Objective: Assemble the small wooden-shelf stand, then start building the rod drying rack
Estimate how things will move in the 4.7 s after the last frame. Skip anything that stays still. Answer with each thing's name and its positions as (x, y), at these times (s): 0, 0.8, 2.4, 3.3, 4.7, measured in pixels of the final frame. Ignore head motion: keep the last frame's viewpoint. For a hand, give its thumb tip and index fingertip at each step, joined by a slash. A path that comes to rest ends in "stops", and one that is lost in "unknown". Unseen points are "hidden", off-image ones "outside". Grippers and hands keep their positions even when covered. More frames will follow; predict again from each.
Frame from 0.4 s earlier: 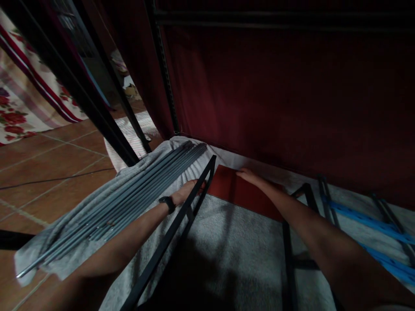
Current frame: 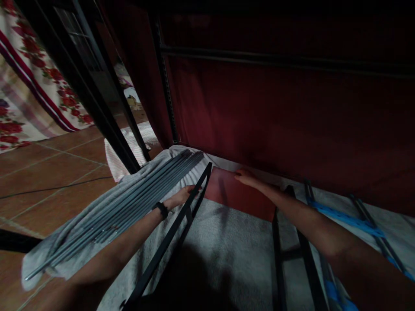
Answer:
right hand: (235, 177)/(233, 176) (236, 188)/(231, 185) (235, 190)/(233, 185) (235, 190)/(234, 186) (237, 191)/(238, 187)

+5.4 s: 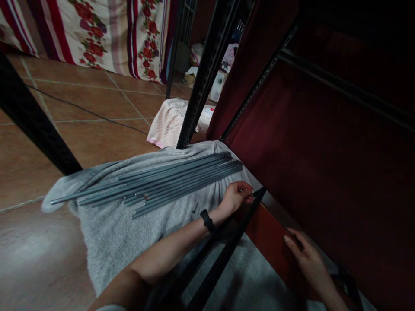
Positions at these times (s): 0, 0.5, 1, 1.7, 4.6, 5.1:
reddish-brown wooden shelf board: (278, 248) (278, 245) (281, 246) (285, 247) (294, 255) (295, 256)

